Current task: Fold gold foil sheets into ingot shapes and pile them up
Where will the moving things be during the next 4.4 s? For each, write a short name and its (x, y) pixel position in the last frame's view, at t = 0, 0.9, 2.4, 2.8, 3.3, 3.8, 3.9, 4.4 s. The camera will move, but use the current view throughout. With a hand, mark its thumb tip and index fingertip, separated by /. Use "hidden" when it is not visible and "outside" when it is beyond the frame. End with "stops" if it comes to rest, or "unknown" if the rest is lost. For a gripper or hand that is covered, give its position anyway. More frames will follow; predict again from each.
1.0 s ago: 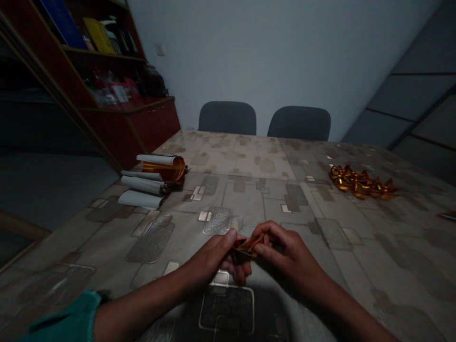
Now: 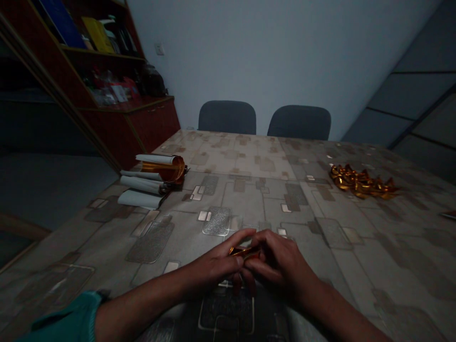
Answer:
folded gold foil piece: (246, 253) (256, 240) (249, 257) (253, 269) (251, 269) (251, 278) (250, 278) (251, 282)
left hand: (251, 260)/(262, 233) (247, 239)/(244, 242) (247, 253)/(258, 252) (249, 259)/(254, 264) (250, 258)/(251, 266) (253, 263)/(254, 274) (253, 265)/(256, 278) (255, 267)/(260, 283)
right hand: (247, 260)/(247, 253) (252, 245)/(258, 246) (257, 240)/(255, 254) (259, 240)/(261, 260) (258, 251)/(258, 261) (259, 263)/(251, 269) stops

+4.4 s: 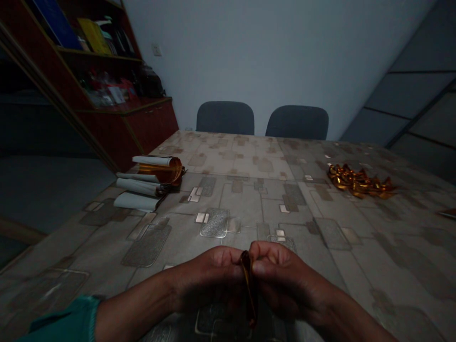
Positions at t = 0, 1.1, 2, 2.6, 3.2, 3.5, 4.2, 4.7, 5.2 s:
folded gold foil piece: (249, 285) (247, 269) (245, 271) (245, 268) (242, 272) (243, 272) (243, 278) (248, 275) (250, 249)
left hand: (252, 270)/(257, 286) (249, 273)/(248, 267) (250, 266)/(253, 269) (253, 269)/(256, 272) (253, 271)/(250, 271) (252, 264)/(252, 274) (247, 273)/(248, 288) (239, 270)/(250, 278) (245, 254)/(254, 248)
right hand: (253, 267)/(249, 271) (251, 264)/(253, 265) (252, 265)/(253, 265) (251, 260)/(253, 263) (248, 252)/(254, 267) (247, 256)/(255, 266) (248, 268)/(244, 263) (251, 259)/(243, 249) (261, 268)/(247, 222)

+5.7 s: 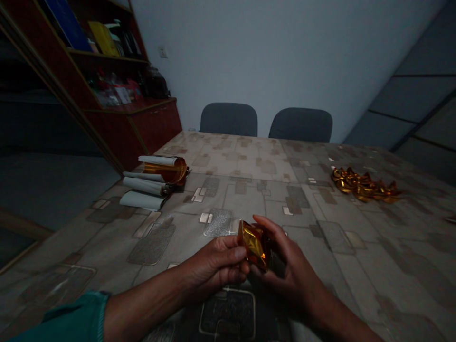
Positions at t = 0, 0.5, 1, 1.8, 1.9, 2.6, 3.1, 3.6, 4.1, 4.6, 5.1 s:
left hand: (248, 251)/(257, 246) (249, 251)/(252, 250) (241, 233)/(229, 212) (246, 239)/(251, 235) (248, 243)/(254, 240) (246, 249)/(250, 235) (239, 251)/(249, 253) (243, 250)/(250, 252) (239, 255)/(250, 252) (237, 253)/(253, 252) (241, 251)/(255, 249)
right hand: (253, 268)/(253, 222) (254, 256)/(251, 238) (256, 249)/(250, 237) (256, 254)/(252, 239) (258, 249)/(254, 240) (254, 252)/(257, 245) (262, 250)/(261, 252) (262, 249)/(261, 253) (261, 249)/(255, 244) (259, 249)/(252, 245) (251, 254)/(245, 245)

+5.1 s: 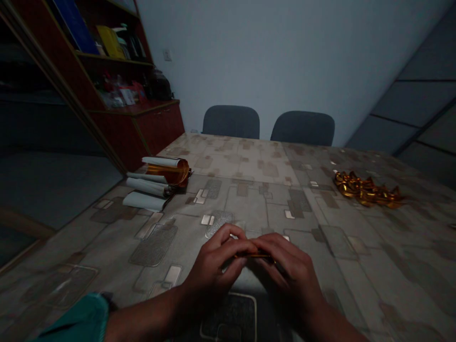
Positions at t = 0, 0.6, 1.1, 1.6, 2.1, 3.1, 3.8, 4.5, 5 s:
folded gold foil piece: (256, 253) (258, 253) (257, 253) (259, 245) (261, 250) (264, 245) (259, 247) (257, 253) (253, 255)
left hand: (243, 255)/(257, 252) (247, 251)/(251, 242) (250, 250)/(245, 243) (250, 246)/(242, 240) (250, 249)/(246, 245) (250, 245)/(247, 246) (251, 244)/(253, 245) (250, 248)/(257, 249) (251, 248)/(263, 252)
right hand: (254, 257)/(247, 248) (249, 261)/(246, 229) (254, 262)/(260, 259) (257, 255)/(262, 247) (256, 257)/(257, 252) (260, 249)/(261, 245) (256, 258)/(254, 248) (258, 274)/(252, 247) (251, 276)/(249, 256)

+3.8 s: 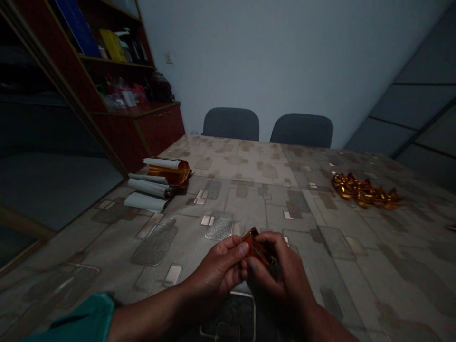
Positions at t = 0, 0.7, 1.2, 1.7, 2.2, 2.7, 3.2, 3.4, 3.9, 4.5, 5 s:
folded gold foil piece: (258, 247) (256, 252) (252, 255) (252, 252) (254, 260) (254, 273) (253, 278) (252, 277) (252, 275) (251, 275) (249, 278)
left hand: (250, 244)/(252, 245) (249, 248)/(256, 249) (250, 247)/(262, 252) (251, 246)/(254, 251) (253, 252)/(257, 258) (255, 266)/(262, 270) (253, 271)/(261, 276) (256, 275)/(261, 277) (256, 277)/(257, 280) (258, 280)/(258, 271) (257, 275)/(252, 268)
right hand: (255, 257)/(253, 248) (256, 273)/(251, 246) (250, 275)/(248, 255) (260, 247)/(258, 257) (259, 250)/(257, 252) (257, 256)/(255, 260) (254, 269)/(249, 265) (252, 270)/(250, 267) (249, 278)/(250, 269) (255, 273)/(247, 257) (256, 269)/(254, 256)

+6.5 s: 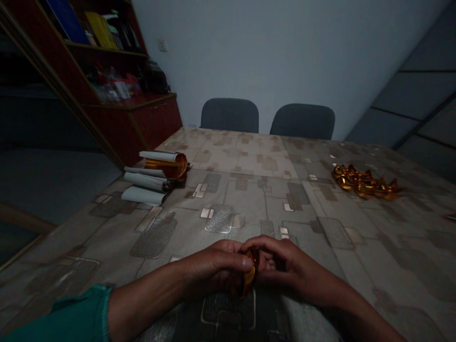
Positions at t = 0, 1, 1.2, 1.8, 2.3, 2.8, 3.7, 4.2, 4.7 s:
folded gold foil piece: (249, 271) (251, 262) (251, 264) (254, 266) (252, 266) (252, 268) (251, 266) (249, 256) (249, 252)
left hand: (254, 267)/(263, 272) (255, 255)/(259, 259) (255, 259)/(258, 257) (257, 266)/(254, 260) (255, 263)/(256, 261) (252, 264)/(257, 267) (252, 259)/(256, 263) (247, 252)/(262, 252) (247, 249)/(261, 249)
right hand: (252, 282)/(241, 258) (249, 261)/(237, 250) (251, 258)/(242, 255) (246, 259)/(247, 260) (247, 256)/(245, 258) (251, 253)/(243, 258) (253, 253)/(241, 251) (258, 246)/(249, 242) (256, 252)/(248, 239)

